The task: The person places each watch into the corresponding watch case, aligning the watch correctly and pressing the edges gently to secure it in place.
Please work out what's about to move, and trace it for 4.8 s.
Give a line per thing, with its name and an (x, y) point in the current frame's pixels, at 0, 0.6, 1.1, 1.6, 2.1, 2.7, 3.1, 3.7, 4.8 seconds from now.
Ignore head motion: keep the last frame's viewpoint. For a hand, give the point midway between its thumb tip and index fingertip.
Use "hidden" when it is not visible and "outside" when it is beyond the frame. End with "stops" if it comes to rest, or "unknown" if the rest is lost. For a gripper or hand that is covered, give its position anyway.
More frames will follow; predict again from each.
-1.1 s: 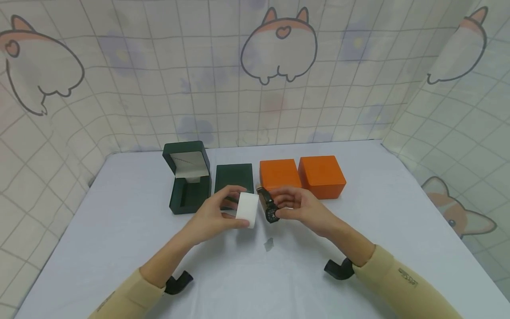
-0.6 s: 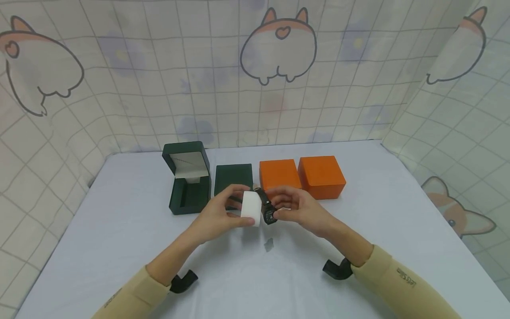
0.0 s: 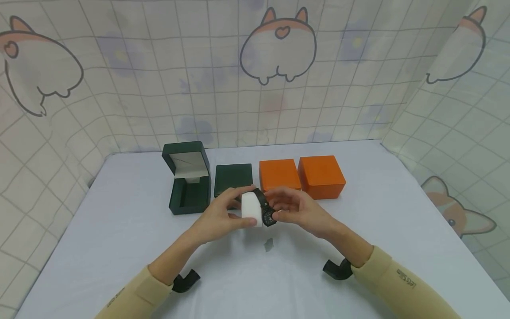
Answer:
black wristwatch: (267, 211) (265, 202) (268, 197) (268, 196) (270, 191) (270, 192) (271, 192) (267, 196) (264, 209)
white watch cushion: (251, 208) (248, 201) (251, 197) (253, 198) (255, 194) (257, 196) (259, 196) (258, 197) (262, 201)
left hand: (255, 202) (250, 194) (251, 192) (251, 191) (252, 188) (251, 191) (253, 192) (252, 190) (255, 193)

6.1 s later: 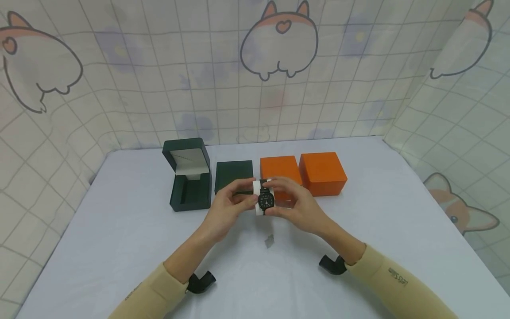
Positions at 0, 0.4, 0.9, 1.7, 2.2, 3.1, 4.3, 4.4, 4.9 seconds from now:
black wristwatch: (266, 200) (265, 199) (265, 199) (258, 198) (247, 197) (212, 194) (186, 185) stops
white watch cushion: (263, 197) (264, 198) (263, 199) (258, 197) (247, 196) (214, 194) (186, 186) stops
left hand: (256, 189) (257, 191) (256, 191) (254, 196) (243, 196) (211, 193) (186, 183) stops

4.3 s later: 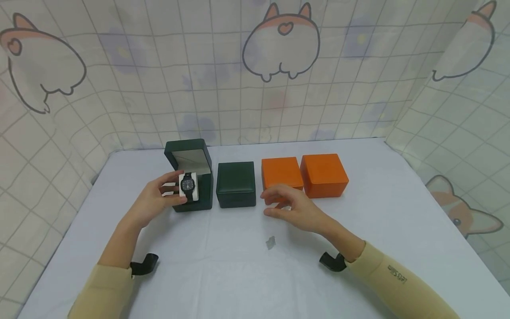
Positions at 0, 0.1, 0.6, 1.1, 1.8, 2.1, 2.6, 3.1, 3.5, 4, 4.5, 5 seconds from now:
left hand: (187, 184) (187, 183) (190, 183) (190, 184) (182, 179) (166, 156) (172, 141) (179, 136) (182, 141) (181, 143) (181, 146) (180, 151)
right hand: (262, 204) (262, 204) (258, 204) (250, 203) (237, 186) (230, 173) (218, 157) (210, 144) (201, 145) (199, 145) (199, 147) (194, 152)

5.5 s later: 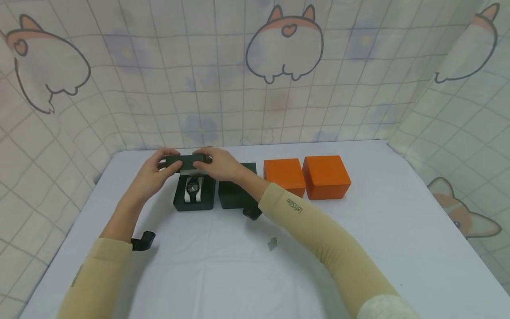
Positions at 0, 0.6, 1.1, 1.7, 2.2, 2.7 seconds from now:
left hand: (184, 158) (185, 163) (184, 167) (186, 176) (187, 184) (187, 189)
right hand: (196, 158) (195, 163) (195, 168) (196, 176) (198, 184) (195, 190)

